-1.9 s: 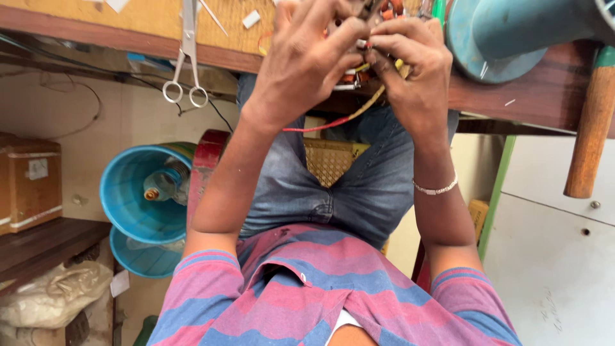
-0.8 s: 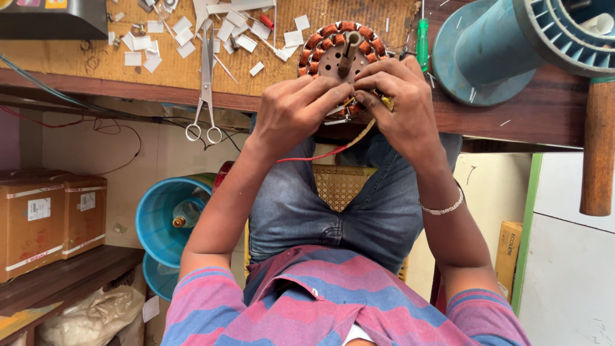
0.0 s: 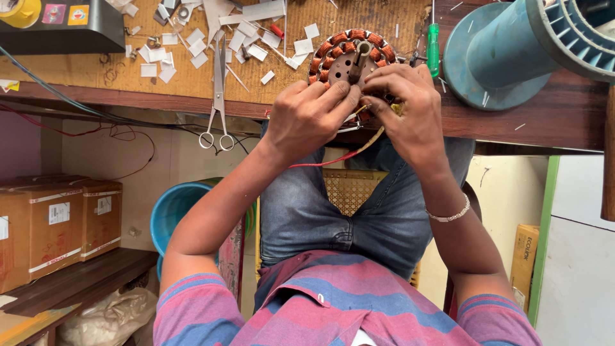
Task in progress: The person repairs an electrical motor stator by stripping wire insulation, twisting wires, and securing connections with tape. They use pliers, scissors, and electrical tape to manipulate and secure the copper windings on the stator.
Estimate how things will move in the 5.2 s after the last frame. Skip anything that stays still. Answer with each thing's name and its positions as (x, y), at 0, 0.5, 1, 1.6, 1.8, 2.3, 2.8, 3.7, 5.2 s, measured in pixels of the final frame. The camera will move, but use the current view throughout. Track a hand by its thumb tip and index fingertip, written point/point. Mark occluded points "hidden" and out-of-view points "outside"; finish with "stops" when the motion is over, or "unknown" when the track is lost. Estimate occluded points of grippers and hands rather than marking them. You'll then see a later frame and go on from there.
red, yellow and blue lead wire bundle with white sleeves: (357, 112) (356, 114) (356, 114) (347, 123) (346, 123) (346, 120) (353, 114) (347, 121) (359, 124)
left hand: (344, 103)/(353, 86) (354, 102)/(346, 98) (349, 107)/(355, 89) (341, 112)/(341, 98) (342, 113)/(336, 107) (344, 107)/(338, 105) (334, 116)/(350, 97) (328, 119)/(327, 105) (360, 114)/(359, 104)
right hand: (363, 100)/(367, 86) (365, 104)/(365, 92) (363, 102)/(366, 88) (366, 103)/(371, 96) (370, 105)/(371, 100) (367, 102)/(371, 95) (368, 110)/(374, 99) (393, 126)/(394, 113) (367, 113)/(373, 108)

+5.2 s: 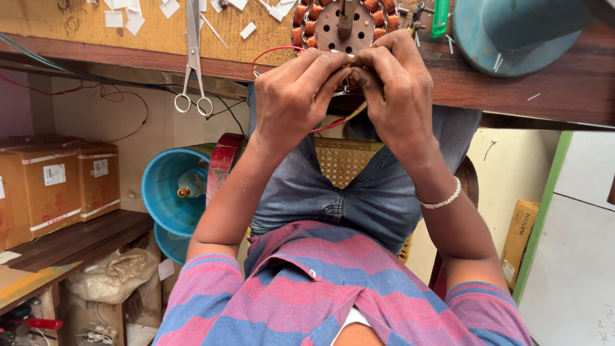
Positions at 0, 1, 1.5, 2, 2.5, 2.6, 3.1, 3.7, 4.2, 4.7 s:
red, yellow and blue lead wire bundle with white sleeves: (344, 82) (325, 75) (335, 79) (338, 76) (339, 76) (340, 75) (344, 73) (339, 75) (323, 77) (322, 66)
left hand: (345, 69)/(343, 57) (320, 83)/(315, 62) (328, 88)/(328, 70) (332, 87)/(328, 65) (340, 84)/(325, 79) (340, 81)/(327, 76) (339, 85)/(341, 64) (325, 85)/(332, 66) (342, 119)/(339, 93) (331, 95)/(330, 79)
right hand: (355, 69)/(362, 62) (348, 74)/(355, 62) (346, 79)/(352, 66) (349, 80)/(356, 66) (349, 80)/(354, 62) (349, 79)/(355, 61) (374, 72)/(374, 58) (380, 68)/(384, 58) (358, 104)/(356, 84) (346, 96)/(343, 75)

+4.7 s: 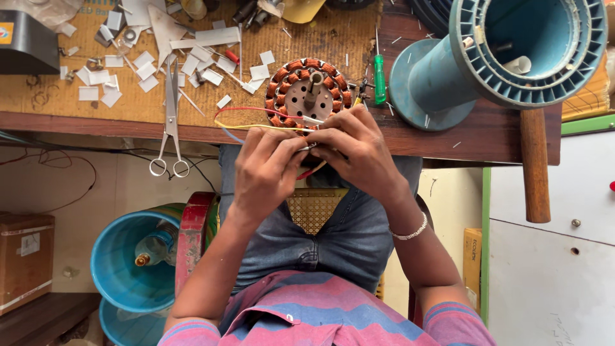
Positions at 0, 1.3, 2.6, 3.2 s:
left hand: (302, 151)/(301, 140) (295, 144)/(292, 135) (295, 148)/(292, 141) (294, 158)/(290, 152)
right hand: (314, 152)/(311, 136) (305, 146)/(306, 135) stops

